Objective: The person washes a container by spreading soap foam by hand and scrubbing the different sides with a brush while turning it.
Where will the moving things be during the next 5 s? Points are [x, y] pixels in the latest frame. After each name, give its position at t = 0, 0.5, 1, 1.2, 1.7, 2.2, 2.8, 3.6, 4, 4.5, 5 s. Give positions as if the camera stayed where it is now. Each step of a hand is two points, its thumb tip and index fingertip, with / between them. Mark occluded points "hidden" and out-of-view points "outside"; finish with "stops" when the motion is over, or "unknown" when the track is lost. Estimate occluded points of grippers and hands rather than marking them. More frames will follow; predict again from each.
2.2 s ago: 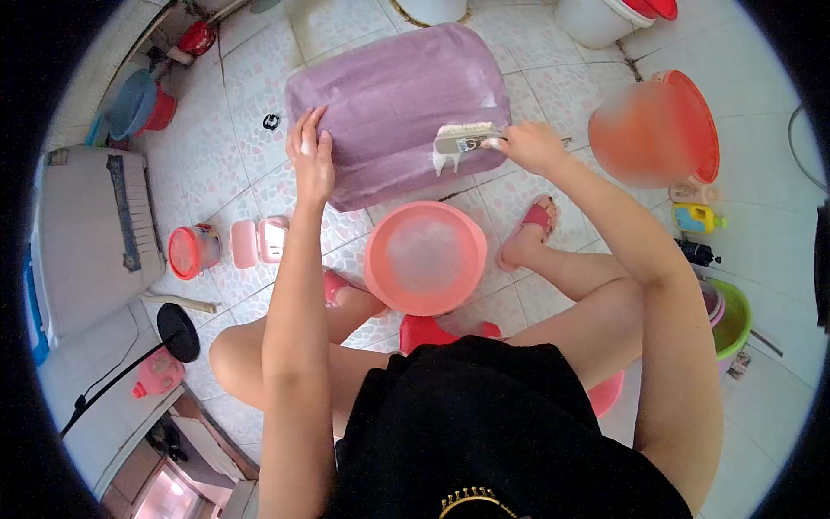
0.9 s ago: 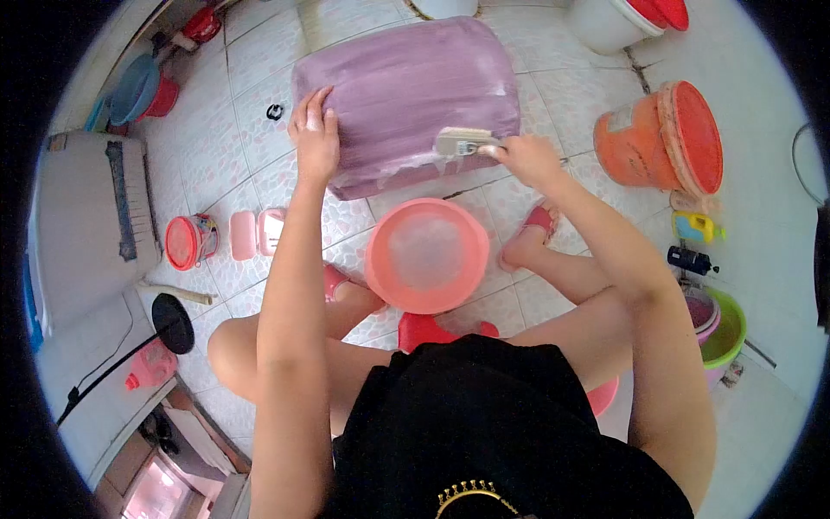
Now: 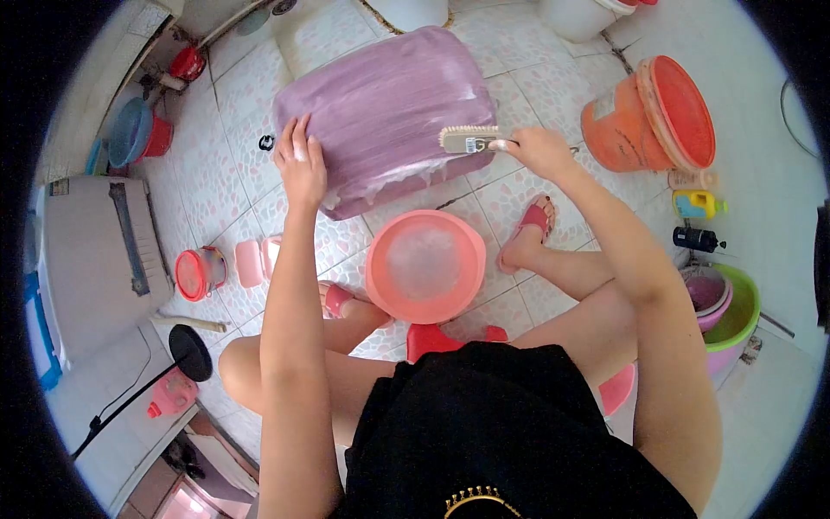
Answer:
purple suitcase: [384, 119] [395, 123] [394, 112] [396, 110] [399, 105] [402, 114] [399, 128] [388, 133] [390, 135] [379, 142] [378, 147]
scrub brush: [476, 140] [467, 75] [465, 65] [465, 66] [464, 66] [469, 63] [488, 81] [506, 129] [505, 131] [495, 81] [470, 57]
left hand: [315, 138]/[307, 116] [335, 202]/[314, 123] [400, 144]/[372, 71] [428, 131]/[403, 59] [454, 98]/[449, 60] [458, 123]/[477, 90] [435, 200]/[467, 182] [329, 227]/[299, 209] [343, 223]/[331, 212] [308, 198]/[304, 193] [305, 170]/[287, 156]
right hand: [492, 147]/[522, 150] [467, 107]/[485, 92] [462, 98]/[471, 83] [462, 98]/[472, 82] [467, 101]/[470, 86] [473, 99]/[472, 78] [481, 125]/[488, 113] [472, 177]/[495, 145] [480, 175]/[485, 154] [468, 122]/[473, 119] [479, 87]/[479, 98]

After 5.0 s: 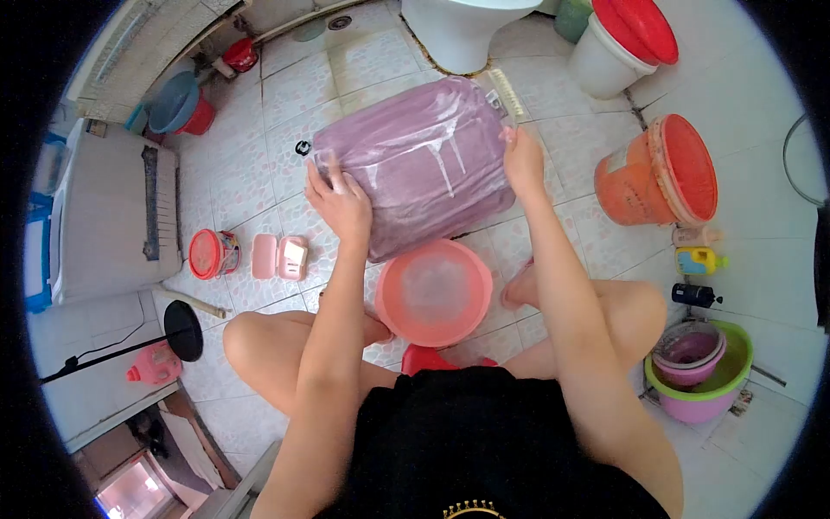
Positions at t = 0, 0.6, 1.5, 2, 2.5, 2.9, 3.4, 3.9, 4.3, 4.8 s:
purple suitcase: [412, 166] [408, 165] [408, 165] [407, 166] [404, 166] [394, 167] [392, 169] [373, 175] [383, 166] [370, 173]
scrub brush: [503, 101] [409, 148] [419, 146] [462, 132] [381, 161] [337, 190] [308, 178] [311, 149] [326, 194] [314, 133]
left hand: [344, 174]/[331, 157] [346, 176]/[338, 156] [345, 179]/[337, 159] [343, 179]/[333, 157] [319, 188]/[310, 172] [317, 191]/[315, 175] [358, 193]/[330, 183] [363, 190]/[337, 180] [375, 188]/[347, 175] [361, 181]/[331, 170]
right hand: [507, 128]/[506, 138] [414, 164]/[415, 192] [426, 163]/[428, 190] [479, 146]/[486, 173] [393, 178]/[396, 204] [350, 201]/[368, 225] [313, 188]/[310, 158] [313, 160]/[316, 132] [330, 204]/[334, 174] [310, 137]/[323, 121]

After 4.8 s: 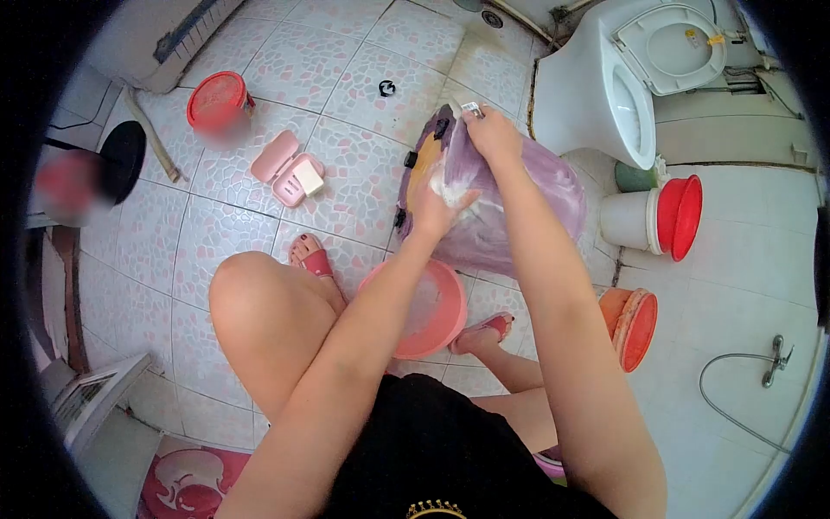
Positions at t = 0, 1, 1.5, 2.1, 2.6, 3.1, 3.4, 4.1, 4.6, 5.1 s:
purple suitcase: [490, 195] [500, 189] [504, 190] [507, 198] [508, 197] [505, 194] [503, 194] [501, 190] [507, 195] [527, 211]
scrub brush: [467, 112] [484, 110] [473, 144] [529, 201] [470, 164] [461, 173] [442, 207] [464, 159] [445, 213] [564, 249]
left hand: [479, 194]/[455, 156] [480, 187]/[461, 153] [478, 186]/[464, 152] [462, 235]/[442, 165] [459, 222]/[443, 162] [462, 227]/[433, 172] [452, 226]/[429, 178] [459, 230]/[428, 173] [444, 223]/[428, 178] [474, 202]/[460, 157]
right hand: [467, 114]/[479, 110] [483, 113]/[496, 105] [473, 160]/[490, 145] [523, 208]/[542, 194] [468, 183]/[488, 163] [464, 190]/[477, 161] [444, 222]/[457, 190] [467, 177]/[483, 150] [449, 230]/[462, 197] [557, 255]/[576, 246]

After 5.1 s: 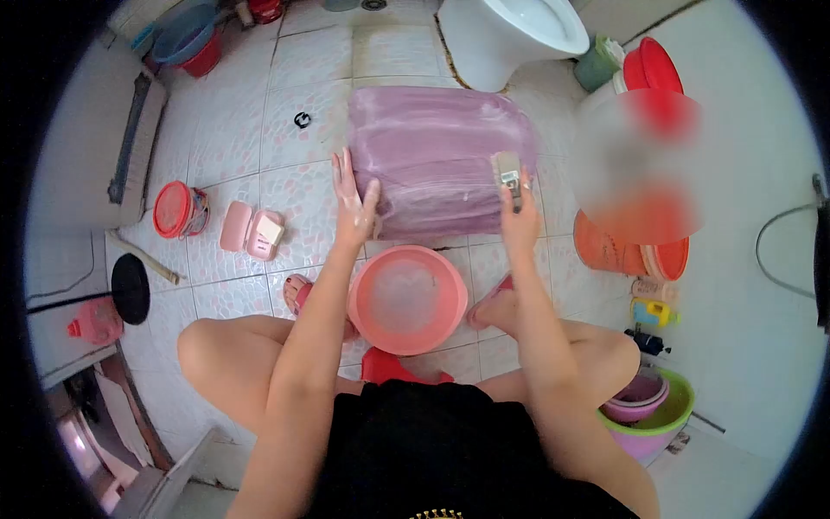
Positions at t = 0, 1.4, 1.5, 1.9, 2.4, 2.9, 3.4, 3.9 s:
purple suitcase: [441, 162] [448, 138] [450, 137] [452, 138] [452, 138] [454, 136] [449, 137] [443, 141]
scrub brush: [510, 179] [464, 150] [435, 148] [432, 147] [510, 148] [394, 143] [531, 146] [533, 171]
left hand: [380, 183]/[346, 151] [376, 122]/[371, 101] [377, 118]/[372, 95] [378, 119]/[375, 96] [378, 121]/[374, 97] [377, 124]/[376, 99] [380, 113]/[363, 93] [356, 170]/[360, 177]
right hand: [504, 189]/[524, 169] [457, 159]/[484, 143] [427, 162]/[454, 142] [434, 164]/[450, 136] [500, 155]/[527, 144] [388, 161]/[412, 134] [523, 159]/[547, 141] [510, 178]/[520, 174]

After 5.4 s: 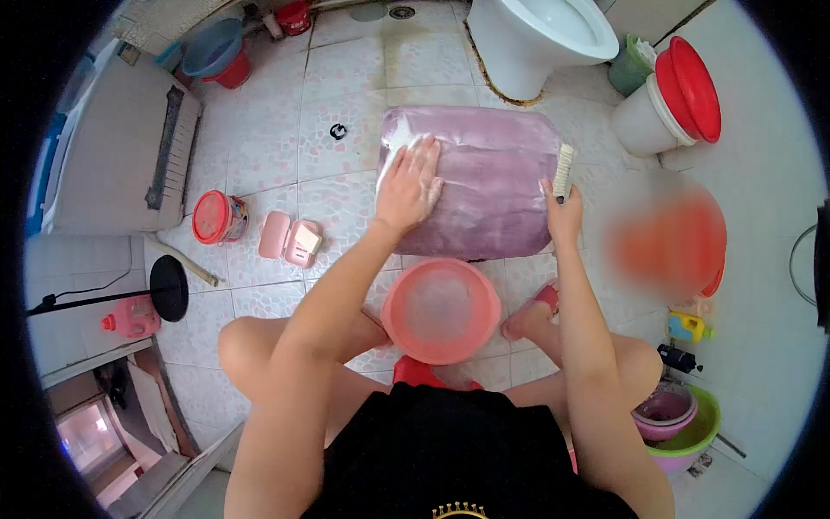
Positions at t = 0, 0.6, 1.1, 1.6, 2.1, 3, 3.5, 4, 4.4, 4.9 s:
purple suitcase: [469, 182] [470, 183] [470, 182] [466, 185] [454, 181] [451, 180] [445, 181] [458, 178] [453, 178] [463, 182]
scrub brush: [563, 179] [565, 200] [563, 192] [525, 154] [389, 199] [376, 178] [380, 110] [381, 194] [388, 112] [382, 163]
left hand: [442, 180]/[437, 142] [425, 114]/[425, 114] [499, 137]/[492, 119] [398, 183]/[371, 165] [390, 201]/[381, 193] [394, 204]/[388, 200] [388, 202]/[380, 193] [394, 202]/[385, 195] [391, 202]/[382, 194] [394, 204]/[389, 197]
right hand: [541, 181]/[562, 184] [543, 200]/[557, 204] [541, 195]/[561, 197] [523, 167]/[533, 146] [400, 216]/[394, 183] [390, 200]/[385, 168] [383, 112]/[387, 101] [393, 220]/[388, 185] [395, 107]/[399, 100] [390, 193]/[388, 164]

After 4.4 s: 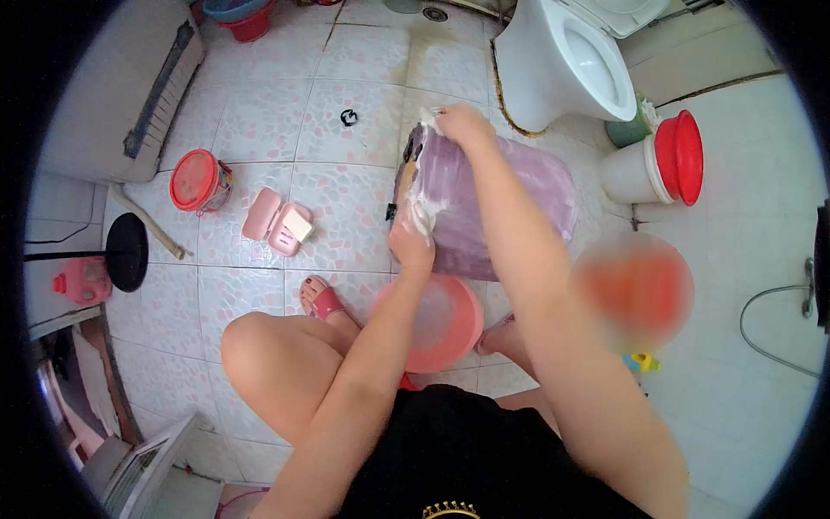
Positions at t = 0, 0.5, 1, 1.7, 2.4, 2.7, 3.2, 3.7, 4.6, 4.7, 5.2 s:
purple suitcase: [484, 201] [491, 206] [505, 217] [511, 208] [512, 210] [511, 209] [509, 208] stops
scrub brush: [433, 118] [433, 172] [467, 224] [477, 209] [555, 236] [470, 203] [545, 227] [507, 210] [494, 213] [461, 201] [534, 225]
left hand: [417, 210]/[407, 199] [421, 213]/[413, 204] [439, 197]/[429, 166] [456, 195]/[461, 164] [454, 199]/[456, 170] [441, 192]/[447, 164] [433, 178]/[443, 157] [425, 172]/[431, 148] [409, 174]/[416, 155] stops
right hand: [445, 116]/[445, 109] [435, 205]/[439, 175] [468, 253]/[476, 225] [467, 231]/[483, 204] [539, 249]/[566, 238] [458, 234]/[489, 206] [537, 252]/[557, 232] [494, 233]/[517, 215] [482, 242]/[508, 218] [452, 235]/[474, 208] [525, 250]/[546, 229]

